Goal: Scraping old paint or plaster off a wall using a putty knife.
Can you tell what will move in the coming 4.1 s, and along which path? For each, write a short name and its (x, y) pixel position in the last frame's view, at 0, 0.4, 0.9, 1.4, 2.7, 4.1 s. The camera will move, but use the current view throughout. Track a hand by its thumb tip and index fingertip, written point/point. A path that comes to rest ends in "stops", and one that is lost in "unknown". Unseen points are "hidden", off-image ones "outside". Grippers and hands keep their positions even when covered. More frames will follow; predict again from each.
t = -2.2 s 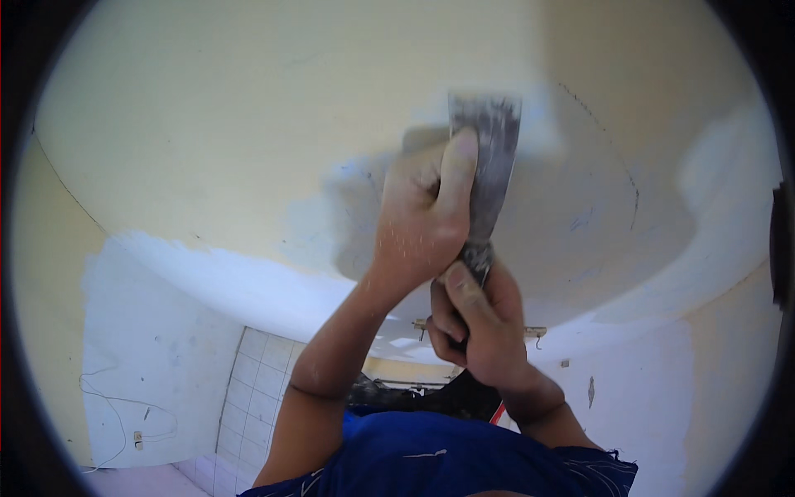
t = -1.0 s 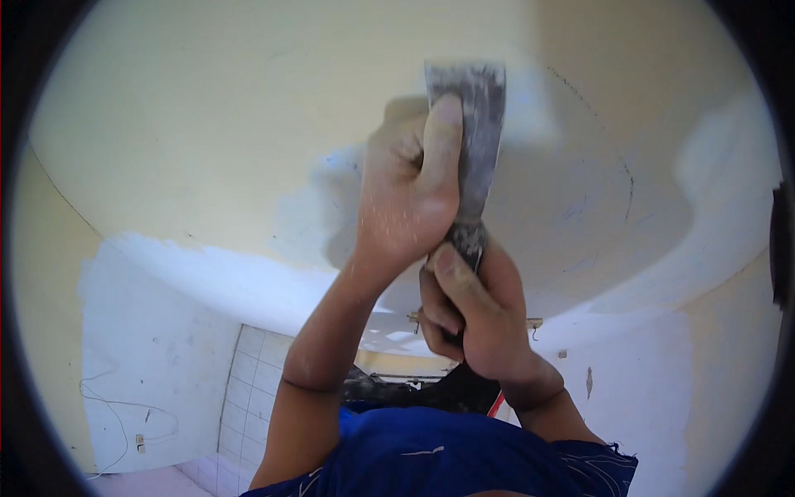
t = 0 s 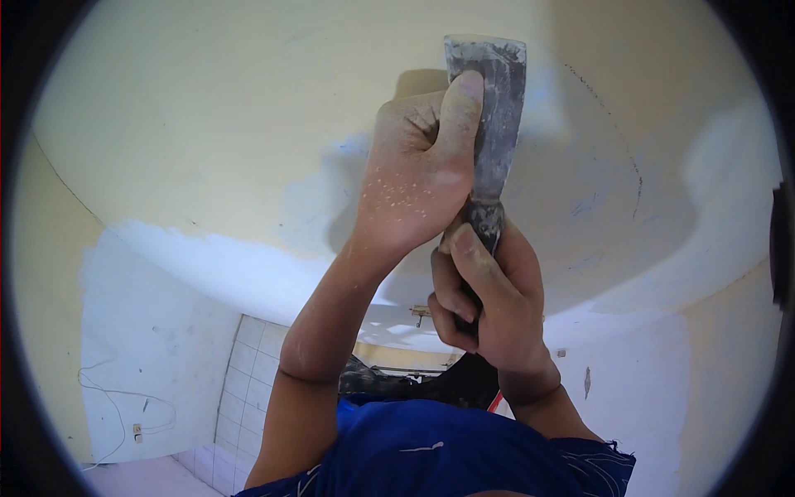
metal putty knife with black handle: (487, 186) (471, 280) (492, 320) (492, 318) (497, 287) (461, 309)
left hand: (474, 82)/(477, 151) (443, 230)/(419, 252) (514, 116)/(509, 36) (489, 214)/(493, 154) (458, 244)/(447, 194) (430, 296)/(448, 297)
right hand: (466, 227)/(451, 239) (461, 310)/(463, 317) (476, 350)/(485, 357) (474, 348)/(483, 355) (492, 311)/(480, 328) (463, 338)/(470, 333)

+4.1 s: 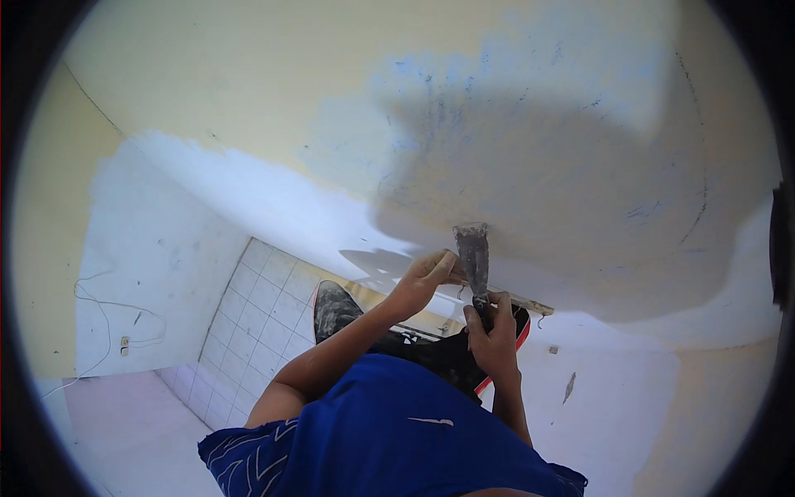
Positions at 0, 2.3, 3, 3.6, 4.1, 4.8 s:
metal putty knife with black handle: (478, 278) (383, 236) (383, 234) (384, 237) (391, 243) (379, 233)
left hand: (450, 256)/(467, 261) (373, 213)/(383, 225) (375, 213)/(384, 223) (374, 211)/(383, 225) (378, 218)/(387, 230) (369, 213)/(378, 222)
right hand: (472, 309)/(481, 306) (389, 265)/(398, 273) (389, 265)/(398, 277) (387, 269)/(394, 267) (390, 273)/(397, 275) (384, 261)/(392, 270)

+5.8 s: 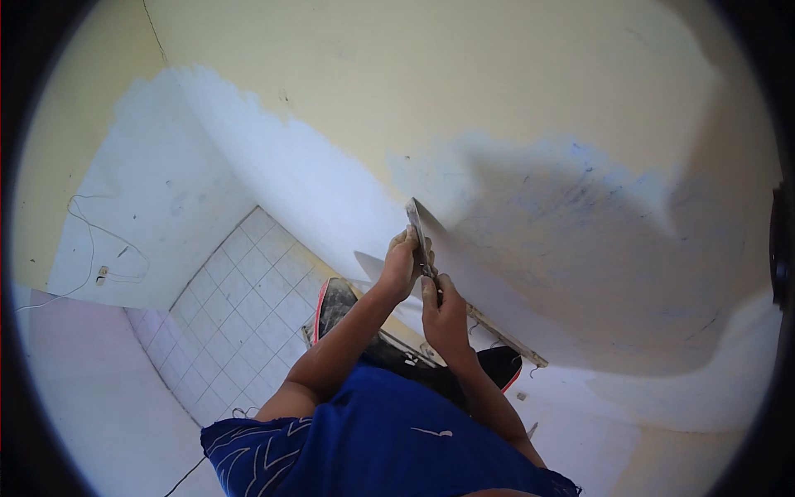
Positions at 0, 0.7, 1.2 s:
metal putty knife with black handle: (424, 250) (437, 260) (439, 263)
left hand: (415, 228)/(424, 240) (428, 234)/(436, 249) (432, 238)/(438, 250)

